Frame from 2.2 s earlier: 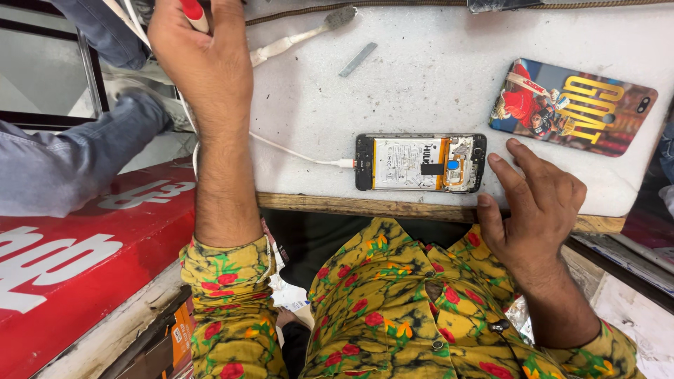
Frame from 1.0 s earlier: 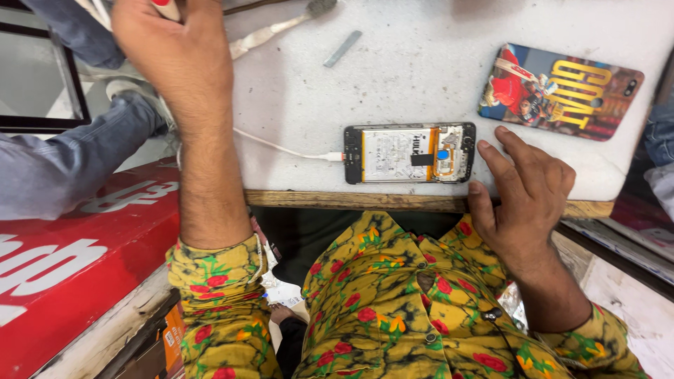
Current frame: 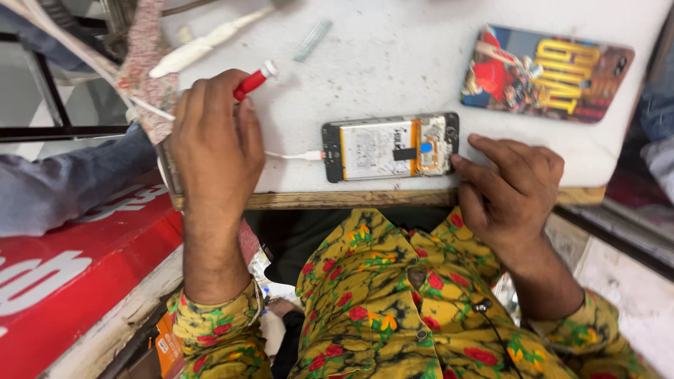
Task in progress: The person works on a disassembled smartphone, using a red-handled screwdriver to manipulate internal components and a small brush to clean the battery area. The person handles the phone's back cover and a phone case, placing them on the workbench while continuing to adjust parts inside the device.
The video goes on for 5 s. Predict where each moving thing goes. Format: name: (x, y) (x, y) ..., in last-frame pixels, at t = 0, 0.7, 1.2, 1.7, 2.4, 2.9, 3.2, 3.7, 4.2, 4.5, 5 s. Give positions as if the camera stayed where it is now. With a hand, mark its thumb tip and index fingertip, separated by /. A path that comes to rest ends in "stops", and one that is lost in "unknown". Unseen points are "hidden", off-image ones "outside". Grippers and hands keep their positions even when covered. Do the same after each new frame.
red-handled screwdriver: (249, 85) (128, 12) (180, 17) (186, 12) outside outside outside outside outside outside (226, 29)
left hand: (244, 106)/(237, 84) outside outside/(184, 14) outside outside outside outside outside outside outside outside
right hand: (471, 182)/(460, 163) (477, 176)/(464, 166) (477, 174)/(462, 166) (478, 175)/(463, 166) (471, 171)/(458, 156) (470, 164)/(455, 149) (473, 166)/(459, 151) (469, 167)/(458, 149) (477, 168)/(464, 148) (475, 165)/(461, 147) (478, 164)/(465, 144)

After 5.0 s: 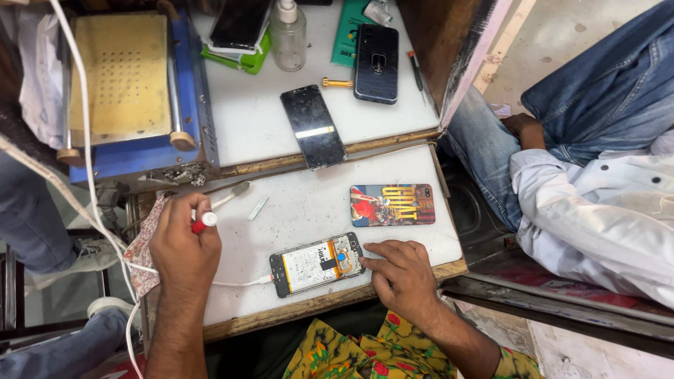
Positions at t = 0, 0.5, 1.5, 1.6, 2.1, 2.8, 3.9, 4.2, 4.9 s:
red-handled screwdriver: (199, 225) (170, 214) (187, 215) (190, 212) (183, 214) (193, 215) (191, 211) (194, 213) (201, 211)
left hand: (207, 205)/(201, 205) (197, 191)/(187, 188) (200, 205)/(182, 198) (204, 203)/(185, 195) (195, 201)/(187, 193) (203, 202)/(185, 192) (211, 193)/(200, 190) stops

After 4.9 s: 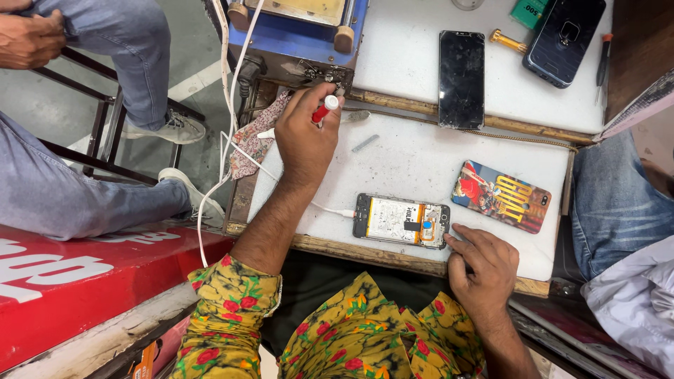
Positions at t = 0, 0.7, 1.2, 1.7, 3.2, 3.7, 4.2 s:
red-handled screwdriver: (320, 113) (315, 111) (323, 109) (302, 110) (375, 193) (429, 215) (431, 216)
left hand: (339, 103)/(331, 88) (340, 101)/(334, 92) (344, 99)/(336, 90) (331, 96)/(333, 91) (390, 203)/(363, 161) (437, 228)/(428, 186) (439, 228)/(432, 188)

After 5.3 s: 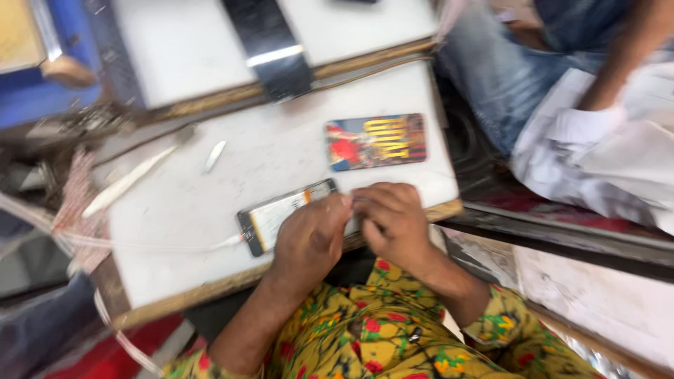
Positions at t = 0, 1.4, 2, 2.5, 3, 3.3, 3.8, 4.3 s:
red-handled screwdriver: hidden hidden (334, 208) (350, 211) (355, 209) (357, 216) hidden hidden
left hand: (347, 211)/(345, 198) (358, 226)/(376, 204) (344, 213)/(336, 183) (351, 220)/(351, 195) (356, 229)/(377, 206) (359, 230)/(384, 213) stops

